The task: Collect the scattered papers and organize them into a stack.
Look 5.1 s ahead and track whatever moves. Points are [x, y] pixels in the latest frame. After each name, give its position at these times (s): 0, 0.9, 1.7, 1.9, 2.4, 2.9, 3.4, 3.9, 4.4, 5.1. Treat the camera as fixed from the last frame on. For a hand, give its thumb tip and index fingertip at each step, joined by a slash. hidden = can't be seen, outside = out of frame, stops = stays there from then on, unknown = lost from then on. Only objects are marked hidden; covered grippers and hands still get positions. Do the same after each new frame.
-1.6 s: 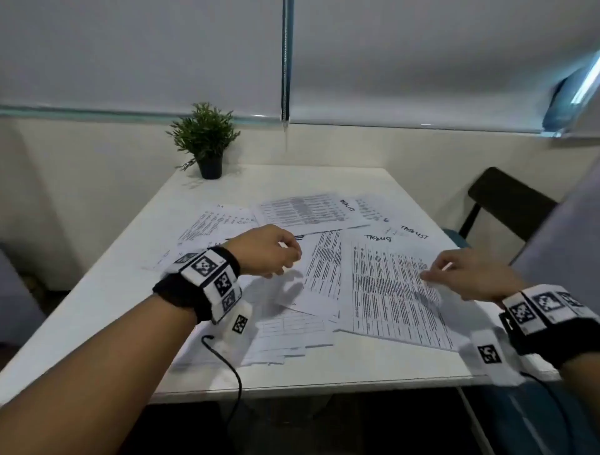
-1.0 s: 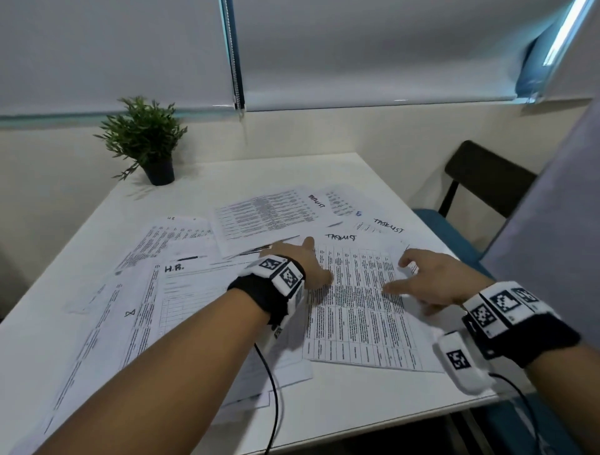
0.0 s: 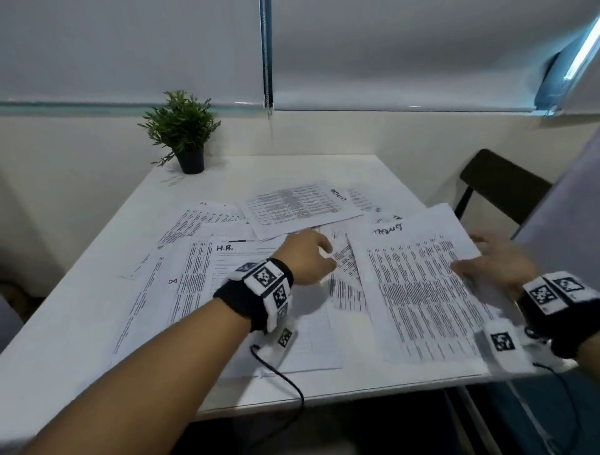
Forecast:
printed sheets with black handwritten heading: [422, 286] [447, 368] [447, 368] [447, 368] [447, 368] hidden hidden hidden hidden hidden
blank table forms marked H.R.: [272, 314] [255, 310] [377, 221] [416, 230] [443, 306] [458, 315] [458, 315] [458, 315] hidden hidden
task list sheets with blue scribble: [190, 286] [190, 286] [190, 286] [190, 286] [190, 286] [190, 286] [247, 319] [284, 210] [414, 278] [438, 301]
left hand: [338, 260]/[331, 249] [227, 292]/[217, 272] [282, 206]/[262, 200] [350, 225]/[329, 213] [364, 278]/[353, 261] [211, 277]/[191, 250] [215, 292]/[199, 251] [248, 195]/[218, 112] [314, 267]/[310, 253] [207, 276]/[194, 263]
right hand: [446, 266]/[461, 250] [284, 282]/[310, 266] [421, 193]/[439, 154] [462, 214]/[482, 179] [469, 276]/[489, 253] [291, 286]/[315, 269] [276, 306]/[291, 266] [309, 229]/[334, 210] [452, 280]/[463, 260] [279, 313]/[300, 284]

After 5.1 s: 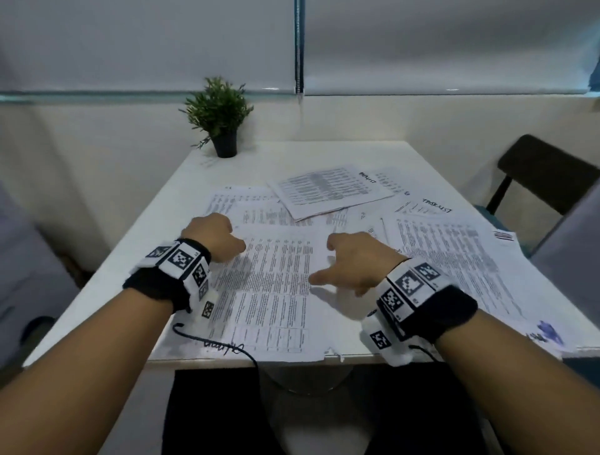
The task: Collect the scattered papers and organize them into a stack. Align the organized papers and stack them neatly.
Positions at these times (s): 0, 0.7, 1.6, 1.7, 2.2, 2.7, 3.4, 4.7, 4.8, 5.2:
printed sheets marked Admin: [262, 291] [256, 269] [275, 191] [284, 180] [342, 147] [374, 201] [447, 265] [454, 240] stops
printed sheets with red and black heading: [328, 190] [328, 190] [328, 190] [328, 190] [328, 190] [328, 190] [328, 190] [330, 187] [331, 186] [324, 125]
left hand: [242, 243]/[230, 232] [227, 251]/[215, 192] [238, 163]/[244, 147] [249, 162]/[252, 146] [314, 139]/[327, 109] [324, 184]/[313, 189] [400, 249]/[388, 260] [294, 188]/[289, 179] [291, 179]/[291, 173] [279, 122]/[275, 99]
right hand: [308, 277]/[328, 254] [284, 280]/[301, 254] [309, 209]/[300, 224] [315, 207]/[303, 213] [364, 180]/[328, 187] [424, 194]/[420, 177] [495, 252]/[496, 248] [326, 207]/[339, 207] [325, 203]/[338, 204] [348, 158]/[358, 180]

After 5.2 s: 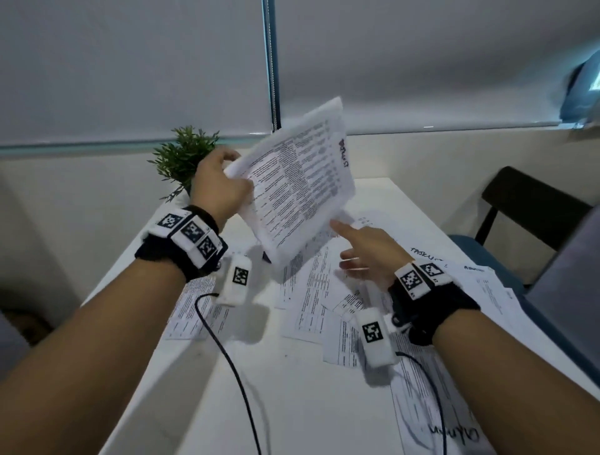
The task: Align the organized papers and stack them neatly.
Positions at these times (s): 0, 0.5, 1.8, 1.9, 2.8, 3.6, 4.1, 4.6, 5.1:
printed sheets with red and black heading: [298, 183] [400, 285] [449, 326] stops
printed sheet with small red HR mark: [192, 314] [192, 314] [214, 289] [213, 282] [205, 271] [181, 259] [87, 224] [89, 233] hidden
paper stack topped by TASK LIST sheet: [314, 296] [314, 296] [314, 296] [314, 296] [273, 311] [230, 328] [176, 287] [178, 297] [203, 329]
left hand: [248, 183]/[242, 159] [350, 321]/[324, 282] [203, 299]/[174, 260] [195, 287]/[181, 252] [217, 294]/[194, 272] [194, 313]/[194, 295] [127, 296]/[124, 278] [129, 309]/[137, 287] [158, 317]/[168, 287]
right hand: [327, 220]/[340, 239] [441, 290]/[453, 277] [236, 310]/[261, 288] [239, 305]/[260, 282] [256, 306]/[268, 282] [223, 302]/[232, 284] [263, 248]/[285, 263] [264, 262]/[309, 247] [259, 276]/[272, 229]

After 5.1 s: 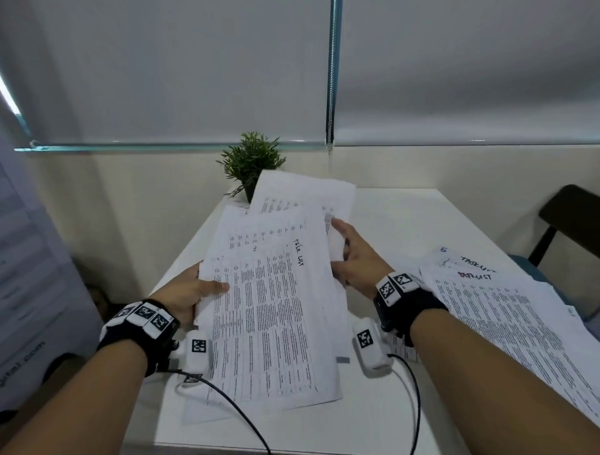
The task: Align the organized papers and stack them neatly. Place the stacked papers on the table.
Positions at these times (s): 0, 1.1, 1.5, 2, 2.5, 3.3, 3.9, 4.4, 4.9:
paper stack topped by TASK LIST sheet: [272, 305] [488, 343] [482, 359] [442, 355] [465, 366] [441, 350] [453, 367] [436, 300] [377, 202]
left hand: [232, 292]/[237, 269] [416, 291]/[400, 293] [436, 287]/[399, 267] [420, 295]/[378, 249] [447, 303]/[410, 270] [409, 283]/[415, 235] [433, 302]/[422, 248] [418, 245]/[432, 176] [334, 164]/[259, 112]
right hand: [320, 265]/[332, 225] [559, 312]/[571, 314] [502, 341]/[535, 336] [452, 315]/[476, 305] [497, 311]/[516, 287] [533, 310]/[522, 302] [510, 313]/[520, 282] [499, 283]/[527, 270] [438, 205]/[439, 183]

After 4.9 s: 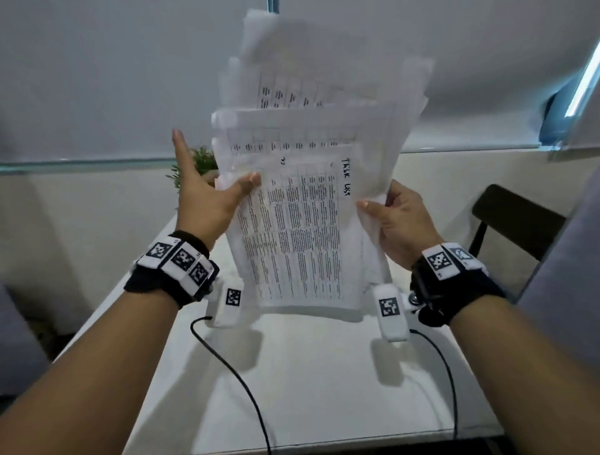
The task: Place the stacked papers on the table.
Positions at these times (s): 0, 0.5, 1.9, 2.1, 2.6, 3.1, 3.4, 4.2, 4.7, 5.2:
paper stack topped by TASK LIST sheet: [305, 206] [305, 233] [326, 238] [330, 234] [326, 238] [314, 224] [310, 232] [315, 265] [303, 228] [304, 202]
left hand: [258, 174]/[187, 128] [262, 199]/[257, 194] [288, 219]/[272, 205] [280, 213]/[279, 211] [282, 247]/[280, 230] [285, 205]/[286, 176] [242, 230]/[242, 209] [261, 260]/[257, 244] [253, 213]/[259, 200] [263, 219]/[252, 195]
right hand: [358, 207]/[355, 187] [347, 212]/[353, 215] [352, 226]/[359, 212] [358, 226]/[363, 214] [358, 251]/[358, 233] [357, 205]/[346, 199] [366, 235]/[379, 209] [376, 263]/[375, 247] [344, 239]/[398, 171] [342, 216]/[345, 200]

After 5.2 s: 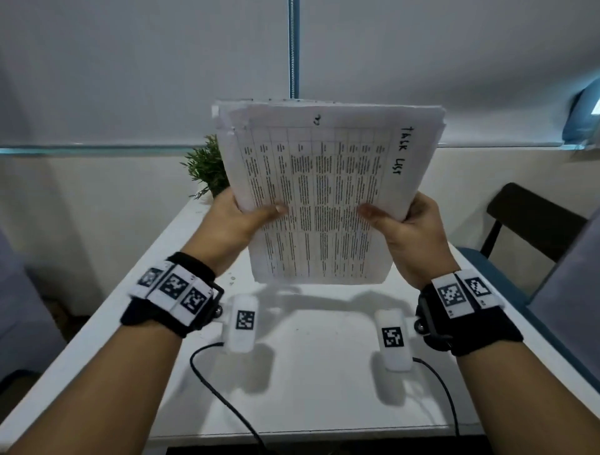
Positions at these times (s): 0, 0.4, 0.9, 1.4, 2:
paper stack topped by TASK LIST sheet: [323, 192] [316, 230] [303, 286] stops
left hand: [282, 208]/[271, 184] [276, 270]/[290, 251] [264, 301]/[249, 273] [288, 269]/[286, 248] [298, 301]/[303, 274]
right hand: [363, 207]/[366, 191] [343, 268]/[345, 258] [346, 306]/[365, 310] [316, 270]/[324, 251] [317, 299]/[312, 277]

